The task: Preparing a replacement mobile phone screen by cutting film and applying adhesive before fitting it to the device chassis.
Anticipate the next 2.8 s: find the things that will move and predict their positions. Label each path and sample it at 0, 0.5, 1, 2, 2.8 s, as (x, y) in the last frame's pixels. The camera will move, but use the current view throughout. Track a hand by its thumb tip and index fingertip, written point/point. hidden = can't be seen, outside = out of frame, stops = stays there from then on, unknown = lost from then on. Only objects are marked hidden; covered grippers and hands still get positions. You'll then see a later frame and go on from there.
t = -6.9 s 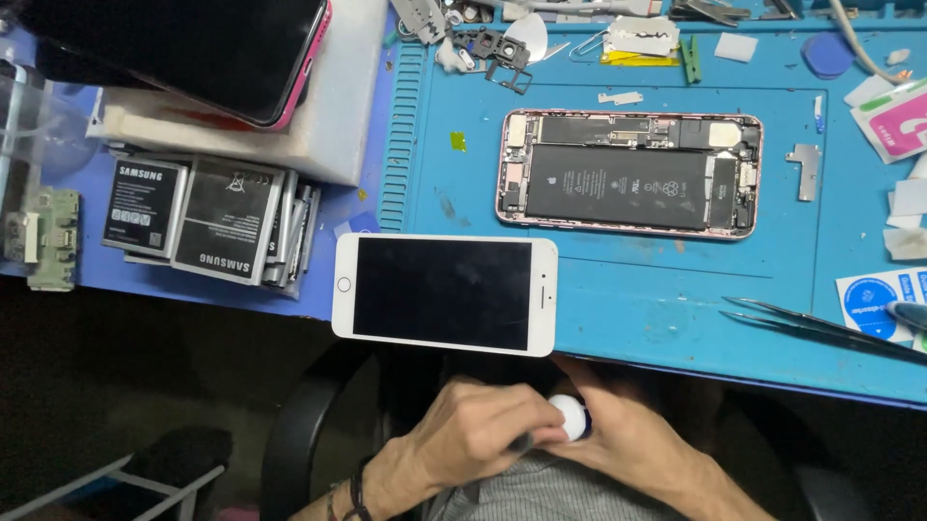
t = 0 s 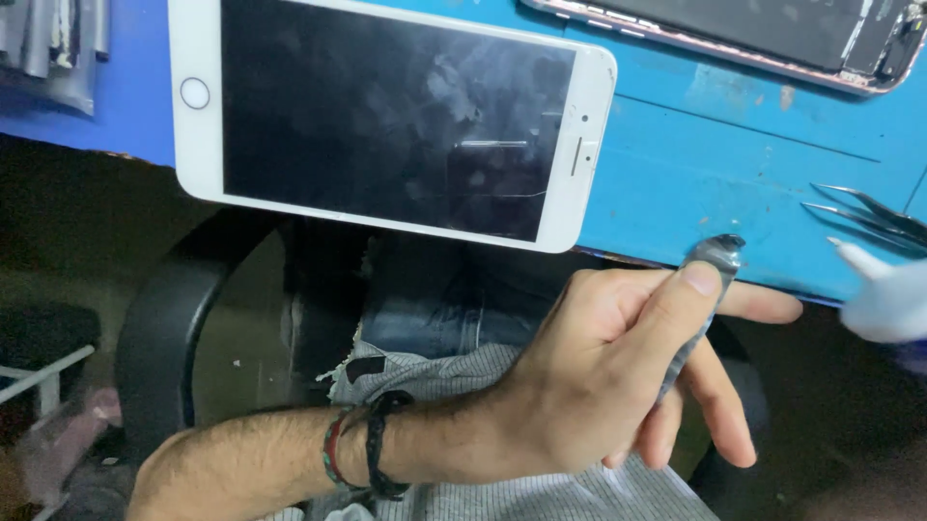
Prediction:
flat metal pry tool: (697, 311) (705, 352) (658, 429) hidden outside
left hand: (716, 268)/(795, 320) (748, 311)/(819, 357) (715, 405)/(769, 454) unknown

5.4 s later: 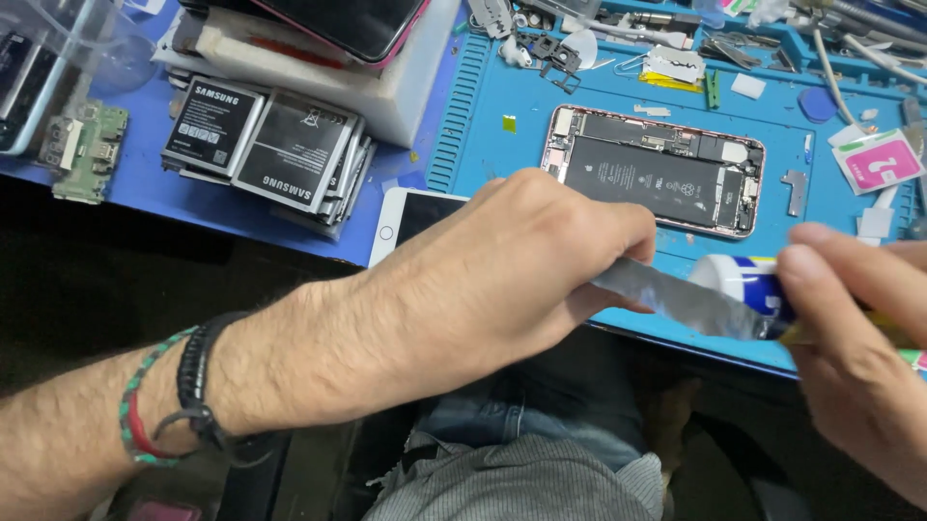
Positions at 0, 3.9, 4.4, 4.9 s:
flat metal pry tool: (675, 300) (418, 374) (434, 376) (502, 321)
left hand: (610, 292)/(616, 285) (440, 367)/(408, 368) (449, 377)/(429, 371) (490, 311)/(452, 275)

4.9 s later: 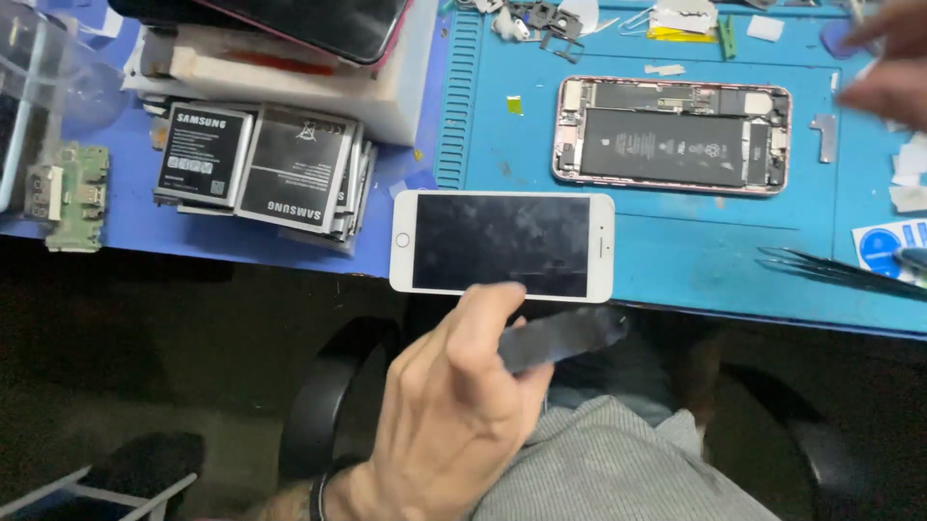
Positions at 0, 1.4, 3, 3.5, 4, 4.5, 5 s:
white phone screen assembly: (503, 245) (537, 255) (608, 238) stops
flat metal pry tool: (558, 339) (780, 258) hidden (784, 262) stops
left hand: (537, 325)/(503, 303) (598, 312)/(579, 187) (749, 214)/(755, 186) (741, 220)/(746, 192) (739, 218)/(742, 188) stops
right hand: (828, 95)/(838, 35) (779, 257)/(741, 238) unknown

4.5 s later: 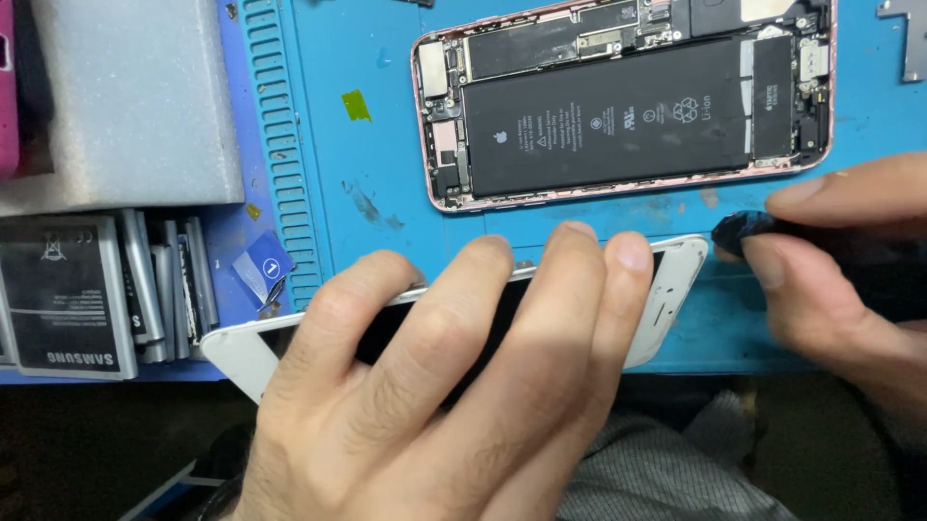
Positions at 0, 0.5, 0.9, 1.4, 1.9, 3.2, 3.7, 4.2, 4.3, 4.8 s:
flat metal pry tool: (817, 239) (812, 243) (812, 245) (804, 255) (794, 264) (835, 224) (804, 220) (797, 226) (797, 232) (787, 251)
left hand: (643, 306)/(661, 213) (643, 309)/(655, 214) (646, 317)/(651, 214) (620, 317)/(628, 213) (621, 322)/(627, 215) unknown
right hand: (755, 264)/(784, 200) (756, 268)/(776, 201) (750, 271)/(768, 206) (745, 276)/(756, 224) (736, 289)/(745, 229) (794, 247)/(804, 182) (755, 238)/(764, 177) (743, 247)/(757, 183) (743, 250)/(754, 187) (726, 269)/(731, 215)

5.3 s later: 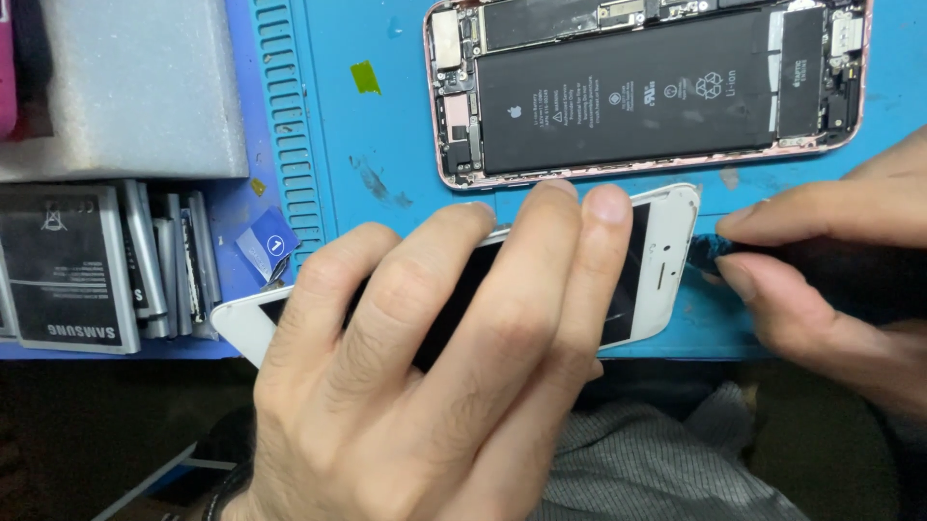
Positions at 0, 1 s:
right hand: (737, 275)/(732, 219) (735, 286)/(724, 242)

